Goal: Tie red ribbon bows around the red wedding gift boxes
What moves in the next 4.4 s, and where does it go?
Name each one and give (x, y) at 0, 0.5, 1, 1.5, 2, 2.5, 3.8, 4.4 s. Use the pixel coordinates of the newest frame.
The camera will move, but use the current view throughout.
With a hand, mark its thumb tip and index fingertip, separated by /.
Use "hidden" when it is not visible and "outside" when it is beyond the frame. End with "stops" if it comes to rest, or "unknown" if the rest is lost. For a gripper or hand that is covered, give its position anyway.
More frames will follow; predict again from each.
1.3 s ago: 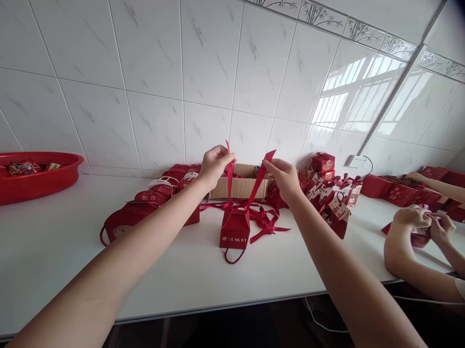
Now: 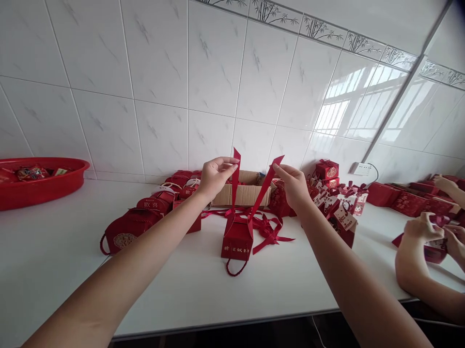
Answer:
red satin ribbon: (254, 206) (254, 205) (255, 204) (257, 205) (243, 189) (237, 192) (241, 219) (242, 225)
left hand: (239, 166)/(238, 163) (240, 166)/(240, 163) (243, 166)/(237, 154) (244, 166)/(233, 154) (250, 181)/(242, 160) (241, 183)/(243, 175) (193, 214)/(193, 220) (190, 227)/(188, 233)
right hand: (274, 165)/(270, 169) (271, 164)/(267, 169) (269, 164)/(267, 169) (267, 164)/(266, 170) (252, 179)/(250, 185) (251, 191)/(243, 192) (290, 235)/(287, 236) (292, 245)/(289, 249)

